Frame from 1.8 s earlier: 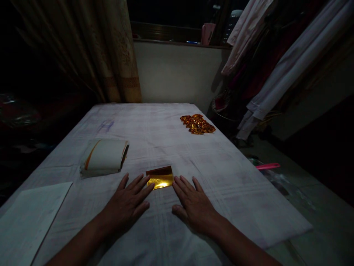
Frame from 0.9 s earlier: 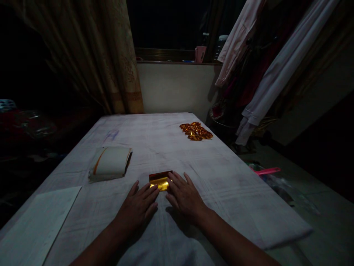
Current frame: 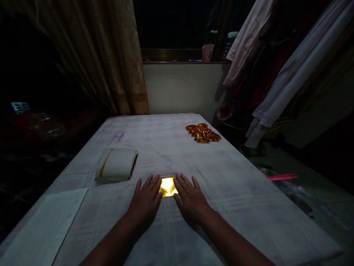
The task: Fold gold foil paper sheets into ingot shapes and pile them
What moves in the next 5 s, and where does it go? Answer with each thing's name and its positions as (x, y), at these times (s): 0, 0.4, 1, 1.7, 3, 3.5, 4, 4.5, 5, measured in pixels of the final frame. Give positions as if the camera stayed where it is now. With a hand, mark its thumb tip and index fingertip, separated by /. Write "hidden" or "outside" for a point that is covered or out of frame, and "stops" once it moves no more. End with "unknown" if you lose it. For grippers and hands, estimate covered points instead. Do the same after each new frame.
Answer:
left hand: (158, 193)/(161, 180) (159, 193)/(162, 180) (156, 193)/(160, 181) (151, 193)/(155, 179) (167, 192)/(170, 187) (164, 187)/(168, 181) stops
right hand: (174, 194)/(173, 180) (165, 204)/(163, 184) (166, 218)/(163, 195) (181, 214)/(177, 193) (200, 139)/(198, 136) (197, 140)/(196, 135) (199, 140)/(197, 134) (206, 140)/(207, 138) (208, 138)/(208, 139)

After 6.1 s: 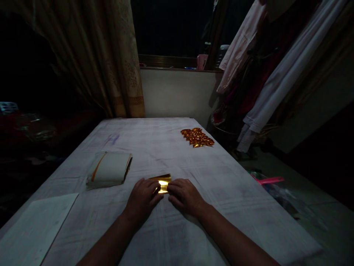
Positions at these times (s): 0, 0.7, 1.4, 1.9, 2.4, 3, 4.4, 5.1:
left hand: (162, 193)/(161, 191) (154, 192)/(152, 195) (153, 189)/(149, 195) (152, 188)/(148, 195) (152, 187)/(148, 195) (151, 187)/(150, 189) (163, 199)/(166, 188) (165, 197)/(169, 186)
right hand: (169, 197)/(167, 192) (172, 188)/(172, 189) (174, 185)/(175, 188) (173, 183)/(175, 188) (172, 183)/(175, 188) (174, 183)/(173, 184) (168, 182)/(172, 182) (171, 180)/(174, 182)

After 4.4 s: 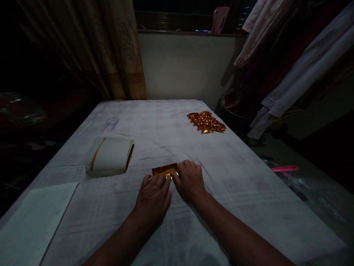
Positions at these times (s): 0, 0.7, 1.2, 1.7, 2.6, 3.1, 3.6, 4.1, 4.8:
left hand: (170, 189)/(173, 177) (172, 187)/(176, 176) (161, 193)/(165, 182) (156, 194)/(161, 182) (176, 195)/(175, 179) (156, 193)/(158, 185) (155, 179)/(150, 173) (157, 181)/(155, 178) (152, 183)/(157, 180)
right hand: (175, 171)/(179, 171) (178, 169)/(181, 171) (178, 169)/(180, 170) (171, 181)/(167, 171) (177, 193)/(175, 175) (175, 193)/(175, 175) (179, 172)/(177, 162) (179, 173)/(177, 167) (181, 175)/(178, 168)

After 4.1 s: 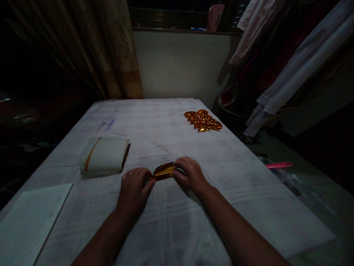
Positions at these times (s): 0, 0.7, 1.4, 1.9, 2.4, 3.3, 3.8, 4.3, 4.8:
gold foil paper sheet: (164, 171) (162, 176) (161, 185) (161, 188) (158, 184) (164, 171) (162, 167) (165, 167) (162, 179)
right hand: (174, 172)/(172, 166) (176, 174)/(173, 167) (170, 175)/(173, 175) (172, 178)/(168, 166) (170, 177)/(163, 168) (179, 174)/(172, 160) (181, 168)/(173, 160) (184, 167)/(175, 153) (178, 182)/(171, 180)

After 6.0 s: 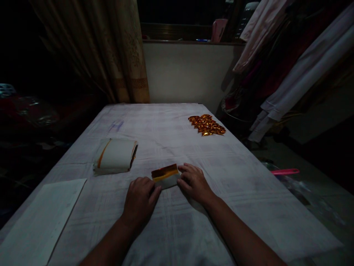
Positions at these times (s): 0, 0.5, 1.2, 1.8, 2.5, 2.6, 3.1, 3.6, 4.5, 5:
gold foil paper sheet: (165, 177) (164, 177) (165, 177) (165, 176) (166, 176) (166, 176) (165, 176) (168, 175) (170, 178) (175, 176)
left hand: (159, 187)/(154, 194) (158, 186)/(154, 194) (157, 186)/(154, 189) (161, 191)/(166, 189) (162, 193)/(172, 186) (161, 194)/(171, 186) (154, 194)/(158, 193) (161, 187)/(159, 184) (162, 171)/(158, 155) (166, 175)/(169, 165)
right hand: (178, 181)/(178, 182) (179, 180)/(180, 183) (180, 180)/(181, 181) (174, 181)/(177, 179) (180, 180)/(183, 178) (180, 180)/(183, 178) (180, 179)/(181, 175) (178, 183)/(178, 170) (181, 169)/(180, 171) (183, 169)/(182, 160)

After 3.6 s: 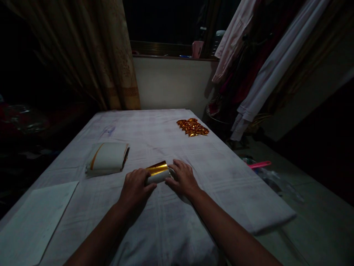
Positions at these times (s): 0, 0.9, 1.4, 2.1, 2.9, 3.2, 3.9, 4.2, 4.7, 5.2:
left hand: (152, 183)/(150, 180) (152, 167)/(148, 154) (157, 172)/(159, 163) (161, 188)/(161, 176) (159, 180)/(160, 178) (157, 179)/(159, 180) (153, 174)/(158, 171) (153, 177)/(159, 173) (163, 187)/(167, 174) (164, 186)/(166, 173)
right hand: (168, 179)/(167, 167) (169, 164)/(168, 167) (172, 166)/(171, 158) (169, 188)/(166, 178) (166, 179)/(166, 172) (168, 176)/(167, 175) (167, 168)/(170, 170) stops

